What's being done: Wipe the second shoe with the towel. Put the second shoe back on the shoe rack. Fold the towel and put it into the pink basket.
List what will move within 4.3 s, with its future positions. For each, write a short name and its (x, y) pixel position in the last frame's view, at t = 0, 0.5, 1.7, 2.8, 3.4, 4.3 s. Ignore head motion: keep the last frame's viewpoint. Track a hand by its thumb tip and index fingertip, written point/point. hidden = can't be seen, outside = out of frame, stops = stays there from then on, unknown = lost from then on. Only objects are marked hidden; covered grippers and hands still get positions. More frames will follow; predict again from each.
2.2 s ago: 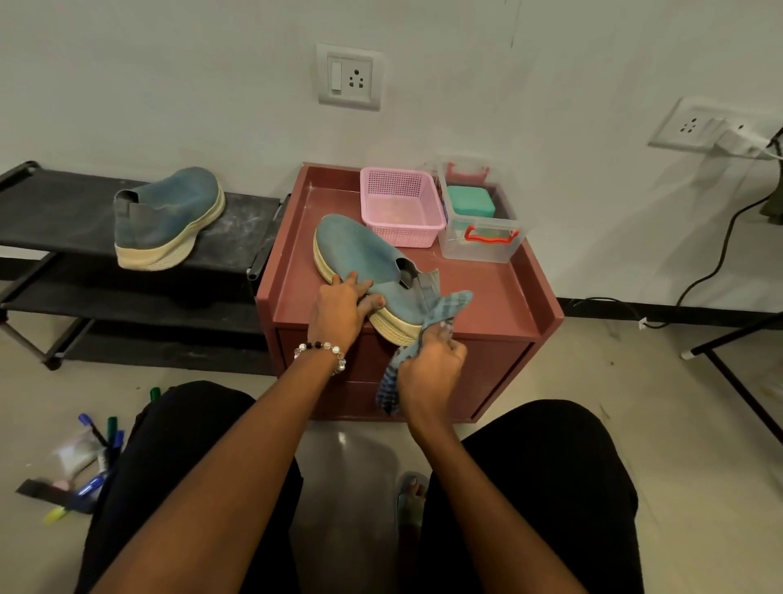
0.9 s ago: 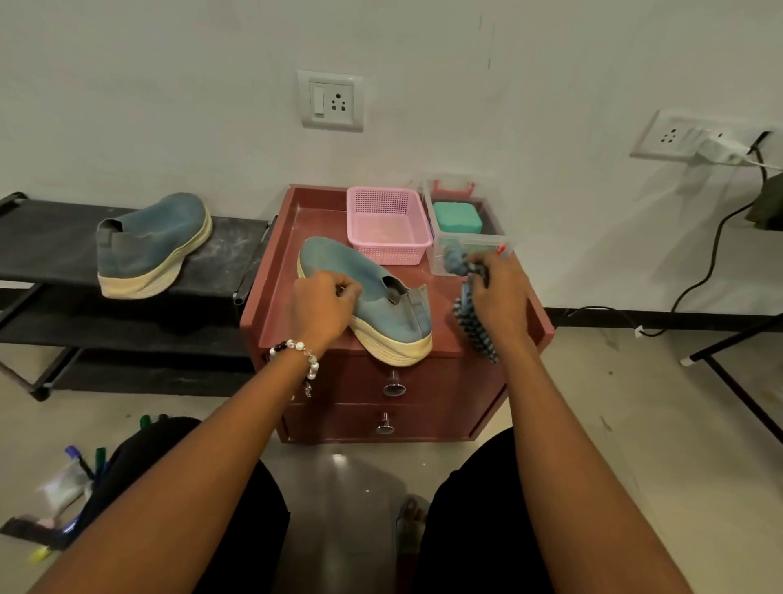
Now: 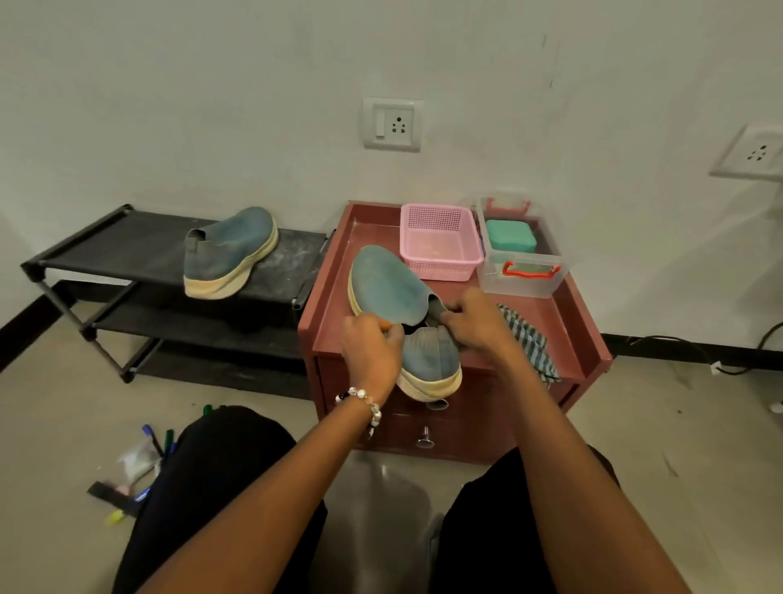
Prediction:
blue slip-on shoe: (404, 321) (280, 262) (155, 235) (171, 241) stops
blue checked towel: (529, 344) (529, 344) (529, 344) (492, 320) (427, 316) (434, 303)
left hand: (395, 328)/(394, 343) (238, 263)/(244, 285) (111, 272)/(116, 262) (416, 328)/(426, 327) (401, 281)/(404, 280) (393, 270)/(395, 271)
right hand: (443, 317)/(455, 331) (334, 264)/(343, 298) (155, 256)/(141, 256) (484, 338)/(506, 322) (432, 268)/(413, 276) (458, 257)/(451, 254)

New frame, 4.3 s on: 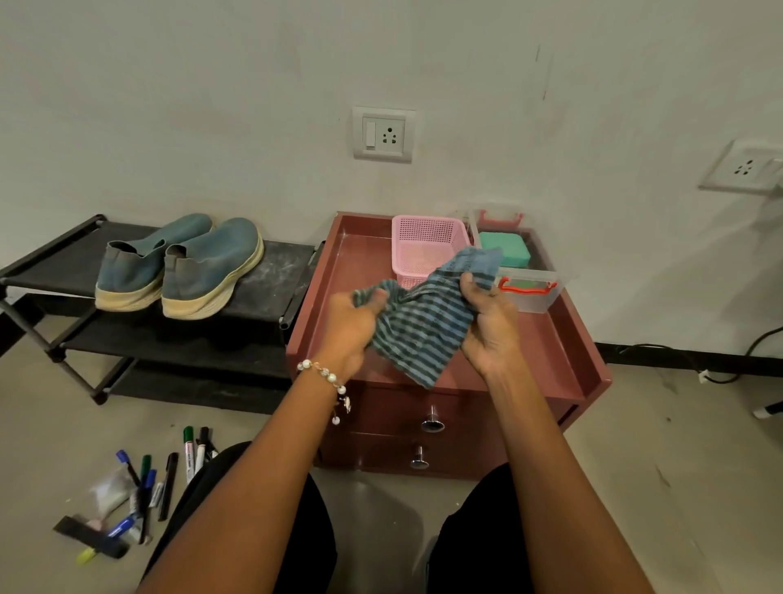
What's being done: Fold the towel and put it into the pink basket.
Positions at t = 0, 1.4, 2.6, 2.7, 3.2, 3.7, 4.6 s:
blue checked towel: (427, 318) (449, 320) (442, 324) (442, 322) (438, 355) (420, 311) (415, 330)
left hand: (388, 292)/(390, 293) (427, 321)/(424, 328) (370, 300)/(390, 299) (389, 291)/(390, 299) (425, 354)/(433, 315) (400, 283)/(409, 279) (403, 325)/(391, 305)
right hand: (457, 278)/(449, 274) (471, 272)/(443, 284) (495, 305)/(482, 293) (506, 294)/(484, 281) (447, 312)/(448, 250) (475, 272)/(457, 292) (422, 332)/(425, 304)

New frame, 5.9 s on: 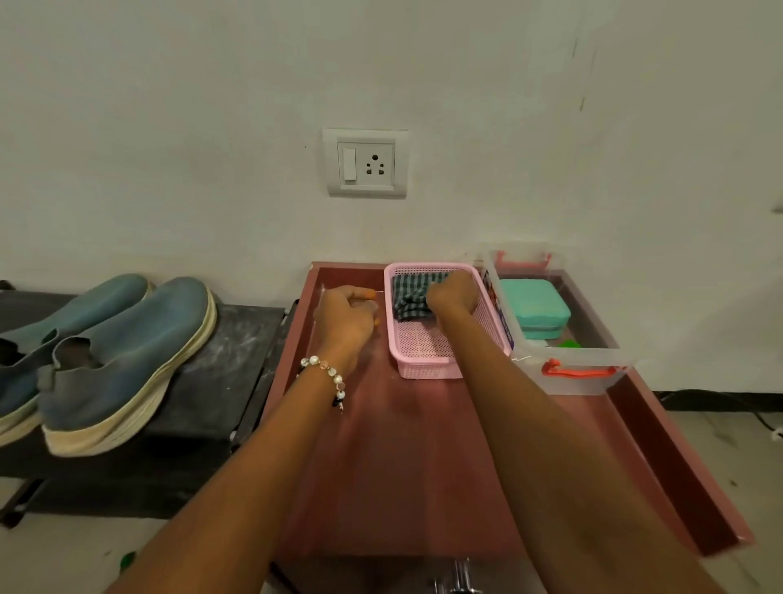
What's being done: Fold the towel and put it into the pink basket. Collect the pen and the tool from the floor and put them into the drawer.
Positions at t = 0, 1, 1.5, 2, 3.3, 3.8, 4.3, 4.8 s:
red drawer with metal knob: hidden (456, 539) (452, 542) (455, 582) stops
left hand: (371, 303)/(375, 294) (468, 553)/(482, 554) outside/(460, 588) outside outside outside outside outside
right hand: (434, 286)/(450, 284) outside outside outside outside/(135, 581) outside outside outside/(149, 587)

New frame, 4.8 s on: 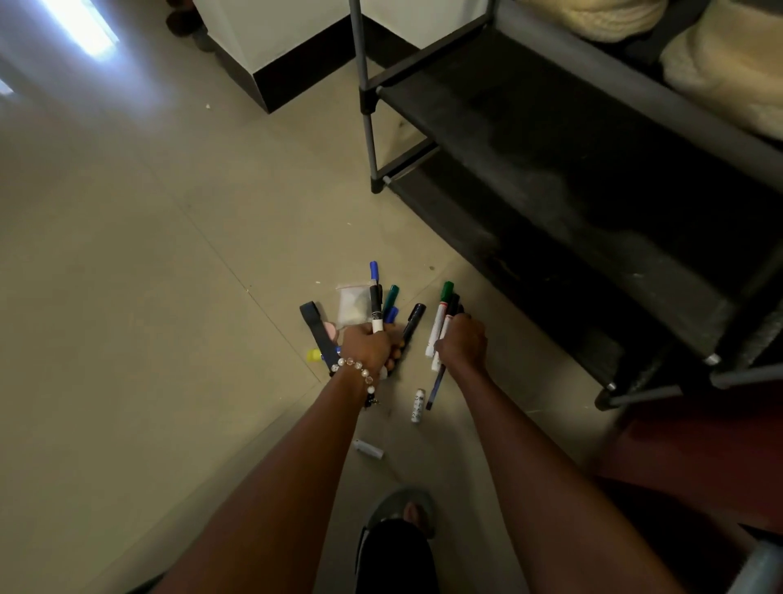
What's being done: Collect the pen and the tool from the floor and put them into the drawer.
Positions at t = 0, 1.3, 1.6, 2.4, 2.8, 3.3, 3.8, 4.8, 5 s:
white marker with black cap: (377, 314) (351, 306) (348, 311) (364, 269) (609, 109) hidden outside outside outside
white marker with black cap: (445, 328) (369, 319) (361, 324) (378, 284) (662, 166) hidden hidden hidden hidden
white marker with green cap: (439, 318) (390, 302) (372, 324) (390, 286) (631, 194) hidden outside outside outside
all-black marker: (409, 333) (409, 333) (409, 333) (444, 284) outside hidden hidden hidden hidden
left hand: (399, 328)/(401, 338) (384, 308)/(383, 319) (377, 316)/(370, 323) (400, 279)/(388, 287) (640, 184)/(625, 199) unknown
right hand: (446, 332)/(458, 325) (389, 331)/(393, 326) (387, 337)/(407, 337) (429, 302)/(431, 290) (732, 421)/(733, 336) unknown

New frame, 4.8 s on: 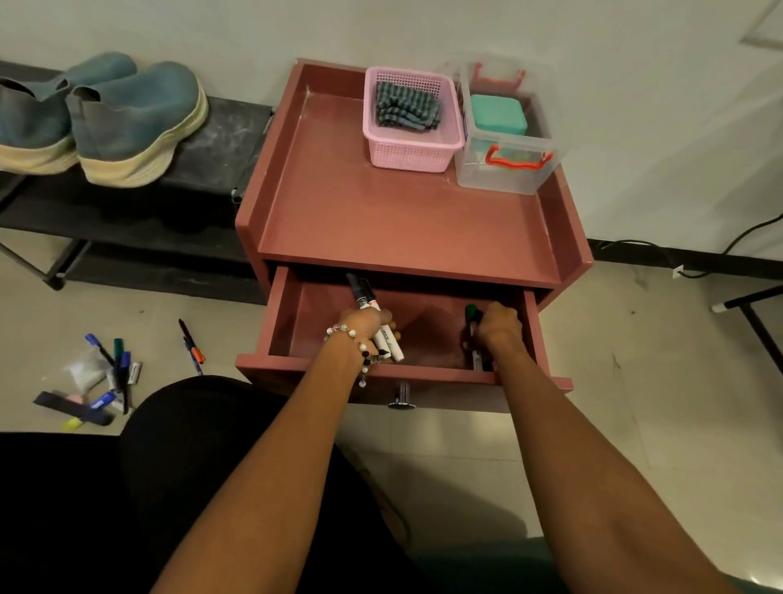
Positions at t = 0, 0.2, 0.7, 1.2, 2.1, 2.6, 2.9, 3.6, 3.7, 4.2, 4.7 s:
white marker with black cap: (366, 312) (368, 316) (383, 322) (382, 325) (467, 339) (454, 341) (454, 343) (454, 352) (454, 352) hidden hidden
white marker with black cap: (382, 321) (385, 321) (409, 326) (478, 339) hidden hidden hidden (465, 352) (465, 352) hidden hidden
left hand: (390, 322)/(389, 323) (393, 323)/(388, 328) (407, 322)/(397, 332) (389, 320)/(395, 326) (391, 312)/(398, 312) (385, 303)/(393, 299) (382, 302)/(391, 295) (208, 237)/(218, 228) (114, 220)/(125, 211) outside/(12, 279) (115, 359)/(119, 353)
right hand: (475, 334)/(485, 324) (484, 330)/(485, 324) (408, 339)/(414, 333) (489, 327)/(490, 323) (475, 332)/(478, 328) (456, 343)/(457, 335) (464, 334)/(465, 325) (311, 268)/(307, 281) (225, 252)/(215, 261) (148, 304)/(154, 310) (185, 353)/(190, 344)

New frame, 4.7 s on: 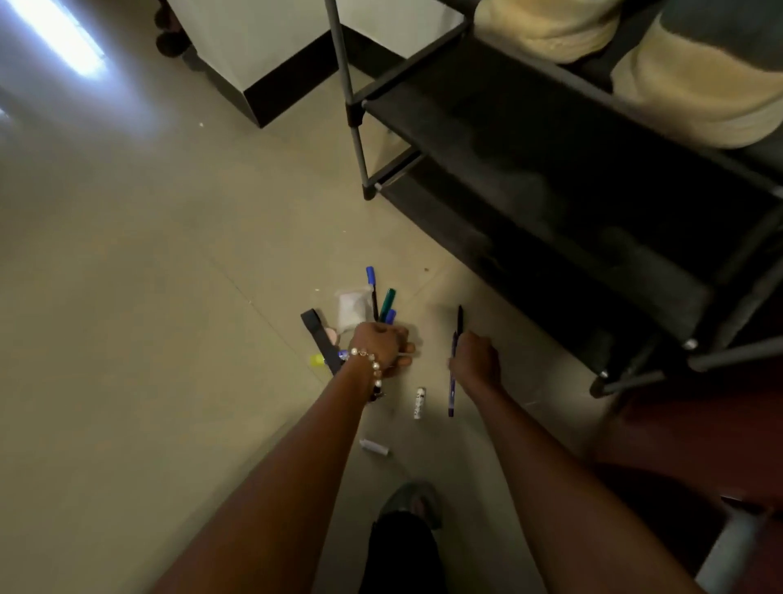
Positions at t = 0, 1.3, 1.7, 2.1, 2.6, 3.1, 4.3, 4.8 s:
orange and black screwdriver: (459, 336) (346, 363) (317, 376) hidden hidden hidden (343, 388) (386, 246)
slim blue ballpoint pen: (453, 382) (362, 355) (323, 352) (314, 350) (320, 349) (313, 348) (323, 347) (372, 172)
pen with green cap: (385, 311) (385, 311) (381, 326) (378, 320) (365, 316) (321, 350) (332, 348) (390, 193)
black pen with blue cap: (388, 326) (388, 326) (388, 326) (388, 326) (388, 326) (389, 352) (346, 356) (401, 207)
black pen with blue cap: (373, 293) (373, 293) (373, 293) (373, 293) (373, 293) (373, 293) (404, 311) (511, 214)
left hand: (396, 338)/(406, 338) (357, 342)/(364, 351) (319, 349)/(333, 355) (340, 350)/(343, 353) (343, 333)/(352, 348) (335, 350)/(338, 354) (348, 344)/(356, 350) (417, 185)/(427, 186)
right hand: (452, 359)/(460, 348) (373, 354)/(375, 350) (362, 334)/(376, 325) (369, 332)/(382, 327) (365, 345)/(375, 347) (377, 372)/(390, 365) (405, 329)/(409, 318) (475, 235)/(480, 240)

